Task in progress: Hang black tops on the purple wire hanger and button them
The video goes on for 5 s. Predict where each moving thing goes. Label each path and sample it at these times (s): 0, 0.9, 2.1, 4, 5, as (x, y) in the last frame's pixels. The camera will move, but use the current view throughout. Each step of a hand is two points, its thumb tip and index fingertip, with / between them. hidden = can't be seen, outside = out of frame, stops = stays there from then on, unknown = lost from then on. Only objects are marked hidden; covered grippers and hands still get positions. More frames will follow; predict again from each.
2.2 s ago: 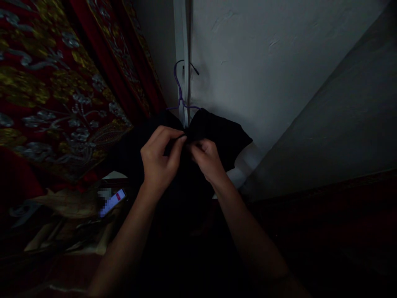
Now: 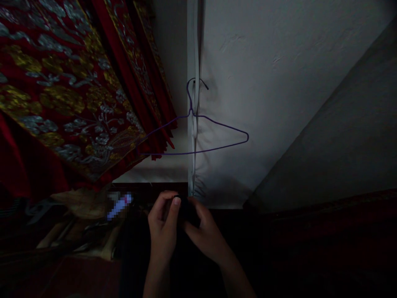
black short-sleeved top: (183, 244) (183, 212) (180, 209) (197, 179) (199, 210)
purple wire hanger: (192, 128) (192, 128) (192, 128) (190, 121) (145, 141)
left hand: (179, 198)/(179, 199) (150, 214)/(151, 208) (125, 163)/(129, 164) (163, 130)/(157, 130) (163, 128)/(163, 130)
right hand: (180, 220)/(175, 204) (205, 154)/(199, 140) (207, 167)/(207, 169) unknown

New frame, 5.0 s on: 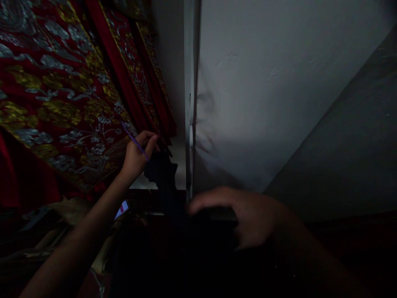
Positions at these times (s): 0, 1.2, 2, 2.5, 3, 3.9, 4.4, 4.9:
black short-sleeved top: (189, 228) (178, 240) (181, 241) (186, 232) (186, 198) (181, 195) (178, 197) (179, 198)
purple wire hanger: (141, 150) (151, 217) (154, 223) (163, 210) (216, 144) (199, 133) stops
left hand: (159, 138)/(159, 140) (196, 190)/(201, 187) (202, 196)/(206, 200) (203, 196)/(206, 192) unknown
right hand: (213, 249)/(185, 211) (192, 194)/(197, 179) (193, 214)/(195, 197) (200, 204)/(194, 190) (238, 179)/(243, 150) (200, 229)/(196, 221) (196, 210)/(192, 216) (201, 211)/(200, 219)

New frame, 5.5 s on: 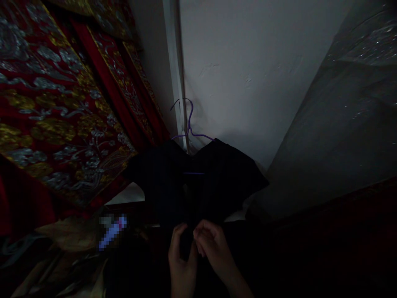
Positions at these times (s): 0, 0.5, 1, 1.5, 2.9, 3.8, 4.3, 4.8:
black short-sleeved top: (189, 195) (192, 193) (191, 197) (200, 192) (178, 205) (188, 249) (192, 256) (183, 239)
left hand: (191, 238)/(187, 227) (198, 229)/(200, 230) (212, 229)/(213, 235) (194, 169)/(194, 157) (117, 186)/(118, 196) (174, 216)/(175, 216) (178, 234)/(182, 220) (156, 223)/(150, 231)
right hand: (193, 229)/(197, 238) (198, 215)/(198, 226) (205, 152)/(203, 161) (205, 154)/(204, 164) (204, 213)/(210, 224) (200, 258)/(191, 231) (182, 262)/(180, 235) (197, 208)/(191, 198)

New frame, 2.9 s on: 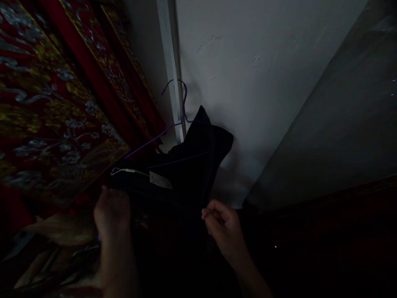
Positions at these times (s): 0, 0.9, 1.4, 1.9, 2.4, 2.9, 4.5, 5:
black short-sleeved top: (174, 203) (185, 248) (189, 257) (180, 239) (180, 224) (186, 219) (200, 205) (200, 203)
left hand: (107, 184)/(109, 194) (169, 215)/(171, 214) (173, 235)/(178, 218) (151, 221)/(146, 228) (135, 214)/(130, 218) (146, 222)/(147, 220) (144, 146)/(146, 147) (142, 143)/(142, 147)
right hand: (202, 211)/(208, 222) (198, 257)/(188, 229) (179, 263)/(177, 233) (194, 207)/(187, 195) (200, 169)/(209, 177) (206, 156)/(210, 163) (255, 151)/(255, 143) unknown

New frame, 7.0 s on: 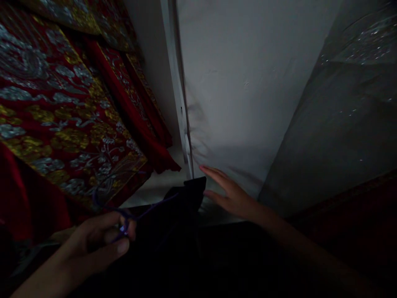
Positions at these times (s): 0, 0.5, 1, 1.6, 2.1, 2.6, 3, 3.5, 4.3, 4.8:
black short-sleeved top: hidden (183, 239) (193, 185) (195, 204) (193, 200) (199, 198) (197, 198) (196, 196) (204, 194) (202, 196)
purple wire hanger: hidden (145, 184) (187, 123) (188, 145) stops
right hand: (205, 193)/(198, 170) (225, 163)/(224, 168) (257, 133)/(250, 139) (249, 161)/(244, 168) (243, 169)/(247, 162) (213, 228)/(216, 215) (205, 232)/(205, 225) (208, 230)/(207, 231) (208, 223)/(208, 224) (206, 165)/(202, 153)

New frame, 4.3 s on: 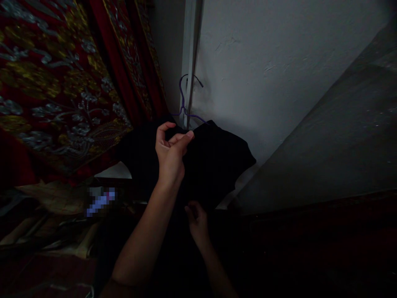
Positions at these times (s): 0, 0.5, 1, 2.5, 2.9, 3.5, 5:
black short-sleeved top: (189, 178) (186, 179) (184, 179) (176, 184) (148, 207) (166, 243) (167, 216)
left hand: (192, 132)/(173, 126) (191, 140)/(176, 130) (185, 145)/(172, 139) (151, 124)/(146, 127) (103, 145)/(108, 150) (168, 199)/(174, 198) (140, 198)/(140, 204)
right hand: (187, 205)/(187, 206) (198, 148)/(197, 135) (188, 139)/(189, 146) (218, 175)/(222, 176) (183, 187)/(187, 188) (182, 195)/(170, 200) (191, 162)/(183, 161)

